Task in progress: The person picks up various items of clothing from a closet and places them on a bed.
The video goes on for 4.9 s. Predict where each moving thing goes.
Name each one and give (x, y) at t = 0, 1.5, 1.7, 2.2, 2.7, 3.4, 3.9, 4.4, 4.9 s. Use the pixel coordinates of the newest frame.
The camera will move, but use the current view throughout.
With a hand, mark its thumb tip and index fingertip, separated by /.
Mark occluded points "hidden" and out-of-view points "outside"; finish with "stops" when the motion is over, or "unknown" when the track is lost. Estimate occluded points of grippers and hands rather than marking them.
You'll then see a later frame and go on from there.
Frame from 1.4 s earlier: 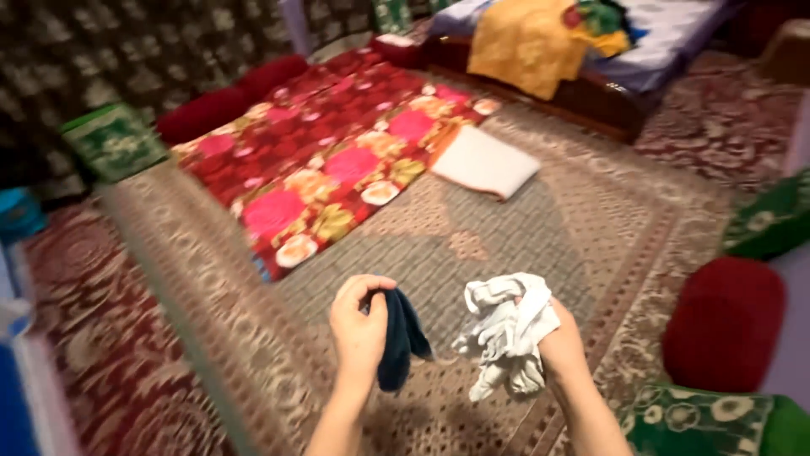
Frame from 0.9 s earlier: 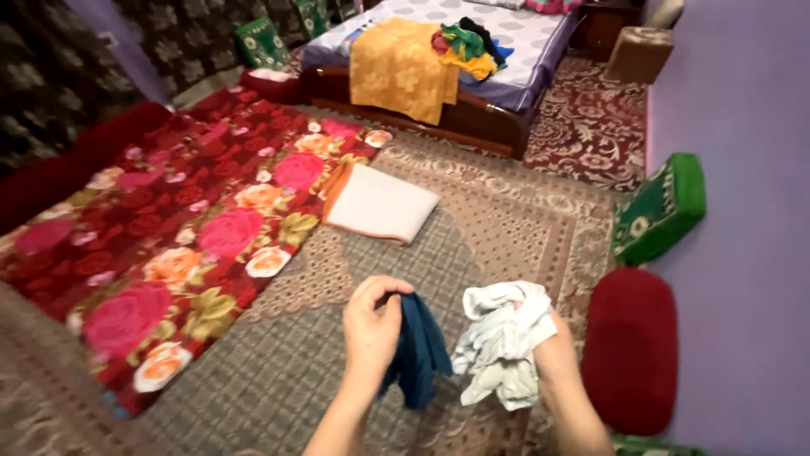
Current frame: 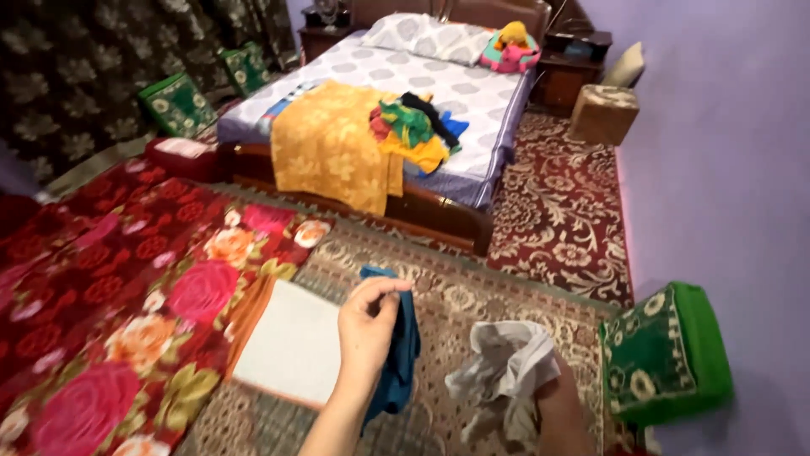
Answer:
dark teal garment: (396, 345) (428, 90) (435, 75) (420, 93) (420, 93) hidden hidden hidden hidden
crumpled white clothes: (505, 377) (496, 94) (489, 69) (437, 71) (437, 71) hidden hidden hidden hidden
left hand: (393, 294)/(405, 287) (426, 62)/(429, 58) (424, 48)/(427, 44) (394, 82)/(387, 78) (372, 106)/(363, 102) (369, 237)/(356, 242) (337, 388)/(323, 403) outside outside
right hand: (545, 350)/(528, 342) (516, 107)/(518, 104) (501, 73)/(506, 68) (441, 74)/(442, 74) (382, 98)/(376, 98) (341, 218)/(334, 228) (277, 378)/(273, 395) outside outside

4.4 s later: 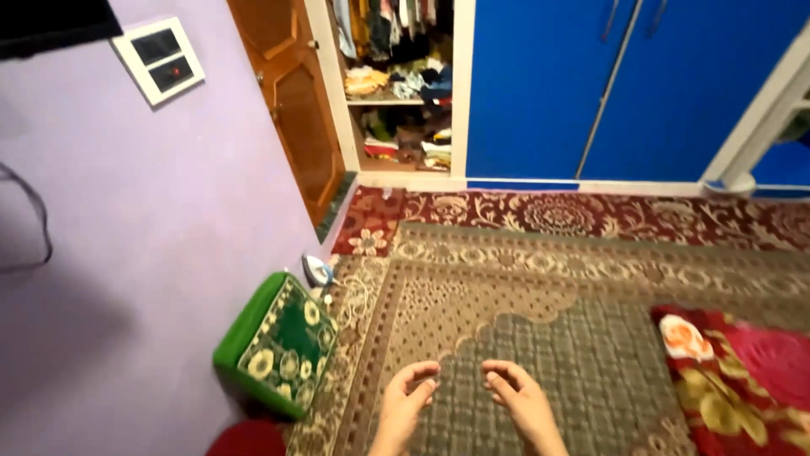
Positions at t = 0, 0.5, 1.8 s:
left hand: (432, 378)/(436, 366) (431, 251)/(433, 244) (361, 121)/(365, 127)
right hand: (493, 374)/(486, 366) (476, 249)/(472, 247) (392, 138)/(391, 139)

